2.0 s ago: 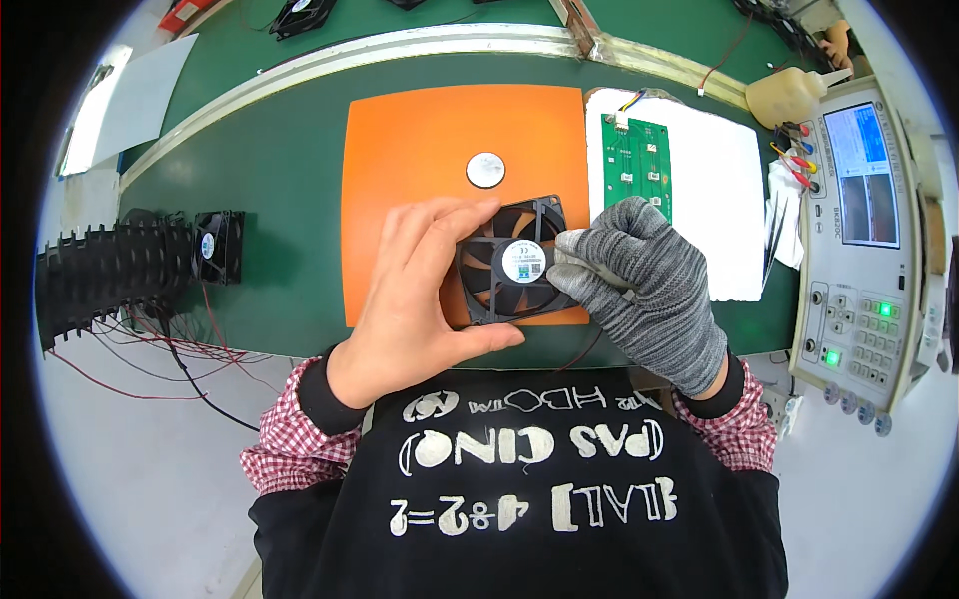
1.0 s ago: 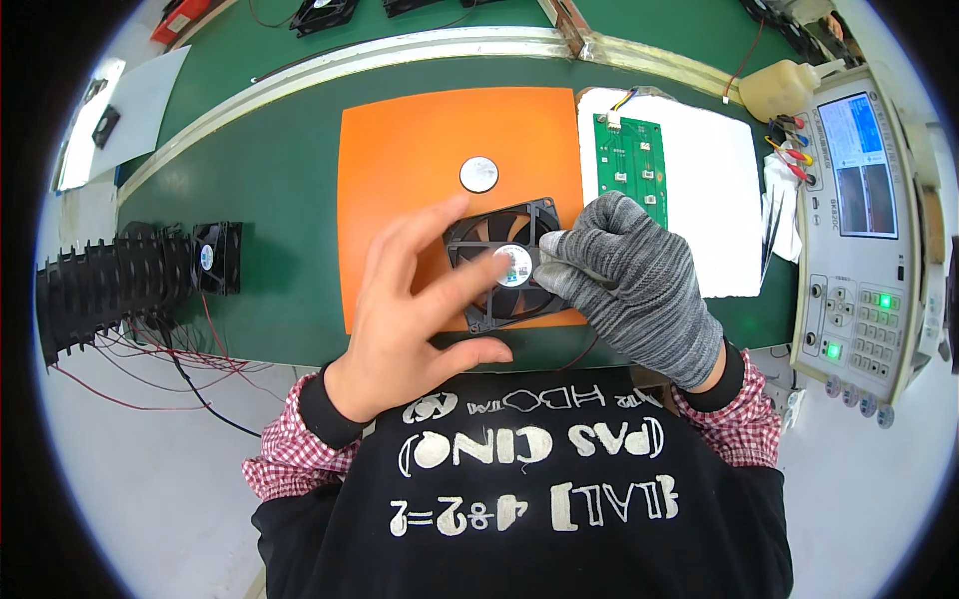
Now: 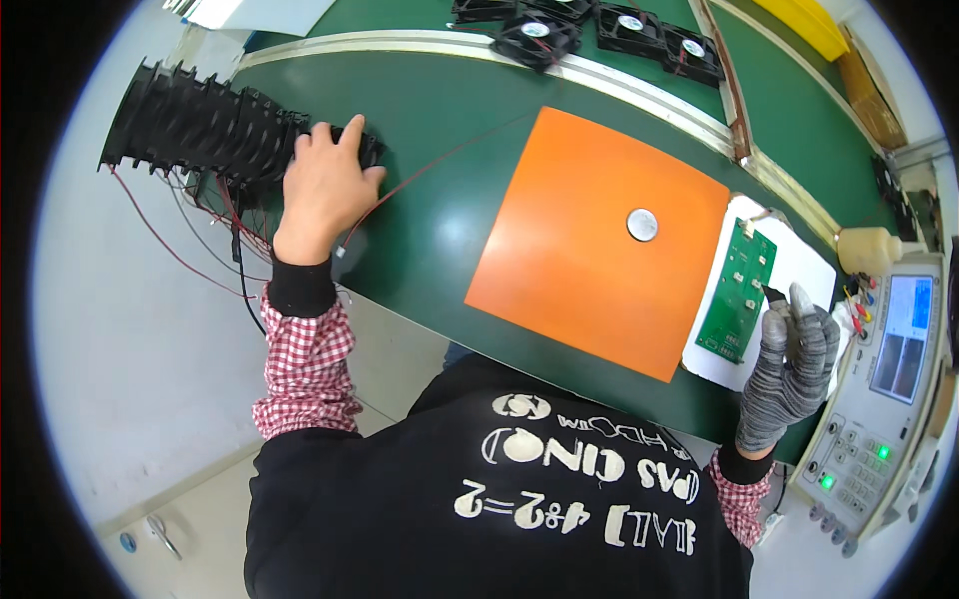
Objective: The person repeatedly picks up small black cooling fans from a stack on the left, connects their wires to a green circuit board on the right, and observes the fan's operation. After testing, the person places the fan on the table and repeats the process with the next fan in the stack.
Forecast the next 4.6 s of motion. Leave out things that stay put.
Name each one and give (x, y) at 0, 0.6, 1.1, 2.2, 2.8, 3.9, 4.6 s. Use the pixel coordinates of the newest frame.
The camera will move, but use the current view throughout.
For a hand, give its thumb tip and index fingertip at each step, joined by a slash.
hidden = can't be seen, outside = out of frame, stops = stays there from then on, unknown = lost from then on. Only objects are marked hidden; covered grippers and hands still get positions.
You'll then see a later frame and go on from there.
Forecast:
black cooling fan: (348, 154) (624, 288) (652, 315) (657, 315) (634, 311) (630, 317) (624, 315)
small utility knife: (778, 299) (706, 333) (696, 330) (723, 368) (672, 373) (685, 344) (680, 337)
round white label sticker: (463, 209) (621, 284) (650, 314) (668, 354) (613, 361) (627, 320) (622, 317)
left hand: (370, 170)/(359, 119) (628, 268)/(603, 214) (615, 358)/(667, 263) (651, 332)/(667, 306) (638, 303)/(638, 278) (611, 376)/(656, 267) (600, 384)/(639, 316)
right hand: (770, 315)/(793, 291) (698, 348)/(716, 321) (688, 344)/(703, 330) (685, 369)/(722, 352) (639, 379)/(665, 361) (670, 344)/(683, 320) (673, 339)/(679, 319)

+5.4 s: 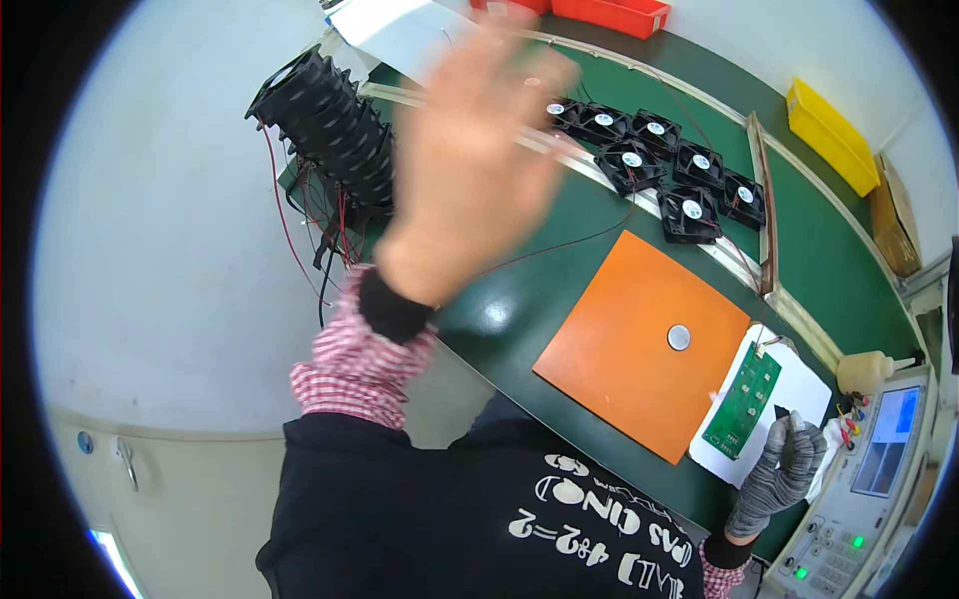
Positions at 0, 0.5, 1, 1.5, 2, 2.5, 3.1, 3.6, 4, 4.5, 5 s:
black cooling fan: hidden (290, 76) (666, 384) (667, 403) (663, 405) (685, 399) (671, 403) (663, 407) (667, 401) (662, 405) (658, 405)
small utility knife: (785, 415) (778, 421) (708, 424) (698, 416) (700, 428) (708, 450) (680, 456) (677, 454) (694, 447) (692, 426) (690, 424)
round white label sticker: hidden hidden (633, 380) (638, 405) (639, 406) (642, 448) (614, 443) (613, 442) (636, 435) (640, 412) (639, 409)
left hand: (553, 146)/(558, 52) (318, 90)/(308, 26) (639, 438)/(703, 336) (627, 435)/(689, 364) (629, 437)/(681, 366) (680, 427)/(674, 432) (657, 396)/(663, 385) (652, 398)/(665, 381) (651, 421)/(688, 353) (626, 441)/(683, 366) (618, 447)/(657, 398)
right hand: (779, 431)/(793, 418) (774, 433)/(792, 420) (701, 434)/(720, 410) (690, 426)/(704, 415) (670, 423)/(692, 415) (676, 449)/(712, 438) (649, 457)/(673, 444) (650, 450)/(672, 441) (675, 448)/(691, 428) (681, 426)/(693, 410) (681, 424)/(692, 409)

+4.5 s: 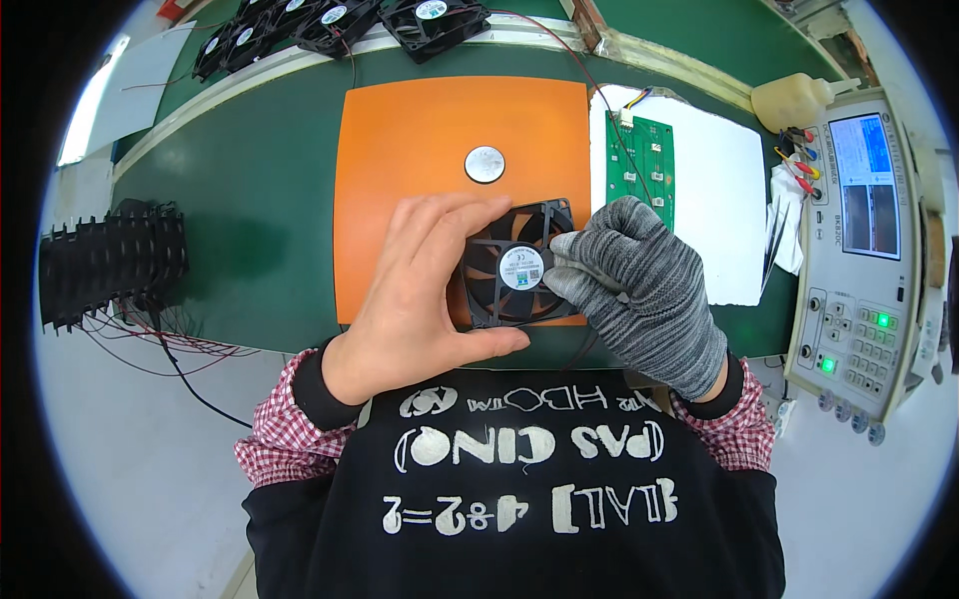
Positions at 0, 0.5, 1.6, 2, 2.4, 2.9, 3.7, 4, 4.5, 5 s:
black cooling fan: (518, 265) (516, 265) (360, 71) stops
black cooling fan: hidden hidden hidden (445, 212) (486, 253) (521, 280) (520, 260) stops
small utility knife: (578, 268) (574, 268) (686, 202) (592, 271) (578, 265) (577, 257) (573, 252) (571, 249) (592, 268) (621, 297)
round white label sticker: (521, 268) (517, 266) (352, 62) stops
round white label sticker: hidden hidden hidden hidden (482, 255) (521, 282) (523, 259) (521, 260) (521, 265) (555, 324)
left hand: (505, 331)/(507, 205) (497, 346)/(500, 265) unknown
right hand: (564, 276)/(567, 247) (560, 275)/(567, 246) (689, 222)/(705, 198) (593, 288)/(595, 263) (574, 288)/(565, 242) (575, 278)/(586, 247) (576, 274)/(588, 249) (578, 270)/(590, 246) (537, 279)/(575, 261) (572, 328)/(616, 277)

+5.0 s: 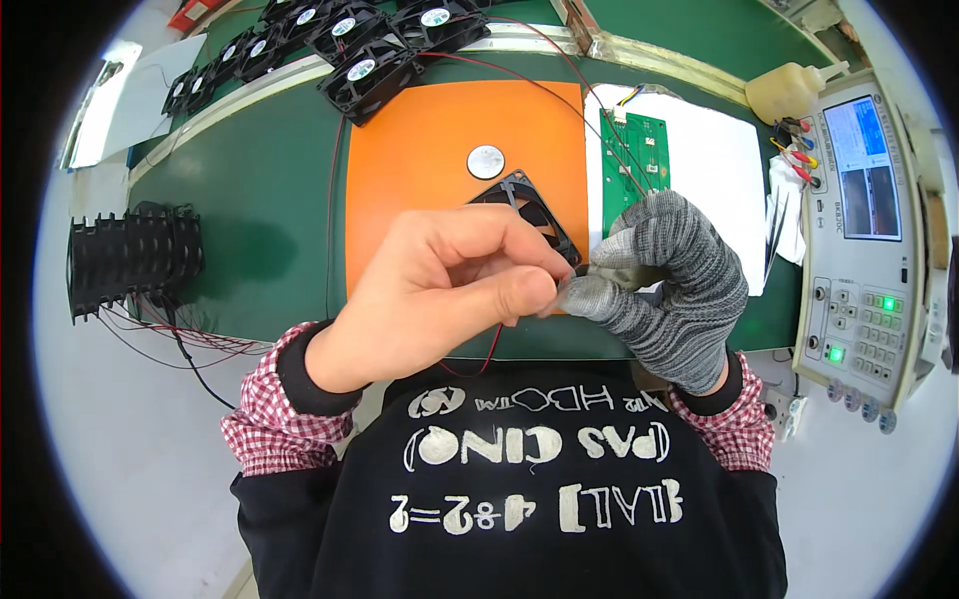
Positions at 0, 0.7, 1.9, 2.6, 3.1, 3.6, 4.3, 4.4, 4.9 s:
black cooling fan: (512, 240) (499, 254) (520, 262) (517, 264) (549, 214) (447, 109) (512, 189) (511, 190) (533, 304)
small utility knife: (614, 276) (555, 337) (574, 262) (565, 259) (785, 157) stops
round white label sticker: (551, 302) (492, 365) (524, 264) (520, 264) (549, 221) (528, 205) (505, 188) (506, 190) hidden
left hand: (542, 276)/(542, 276) (492, 249)/(527, 196) (512, 319)/(500, 205) (503, 331)/(513, 280) (520, 260)/(562, 164) (439, 157)/(460, 50) (514, 258)/(541, 123) (513, 256)/(540, 123) (509, 313)/(529, 206)
right hand: (568, 308)/(610, 258) (511, 372)/(533, 332) (564, 275)/(568, 245) (568, 278)/(565, 240) (647, 265)/(678, 163) (662, 172)/(664, 163) (651, 183)/(650, 169) stops

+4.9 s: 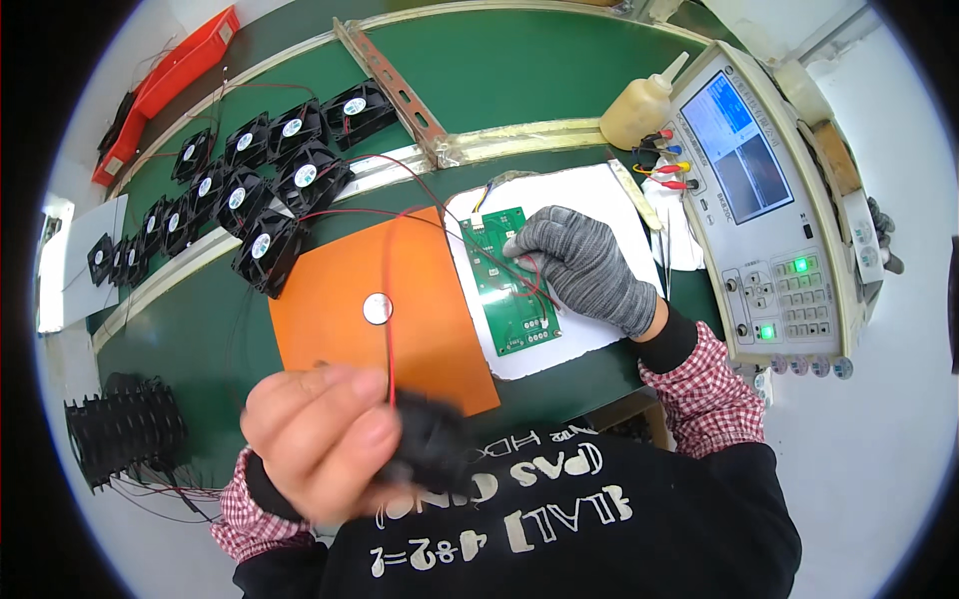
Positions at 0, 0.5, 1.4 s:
black cooling fan: (268, 250) (268, 250) (163, 230)
black cooling fan: (417, 445) (412, 434) (517, 33)
left hand: (413, 447)/(385, 383) (467, 486)/(342, 362) (198, 241)/(193, 271)
right hand: (521, 269)/(510, 255) (521, 265)/(515, 253) (560, 257)/(535, 228)

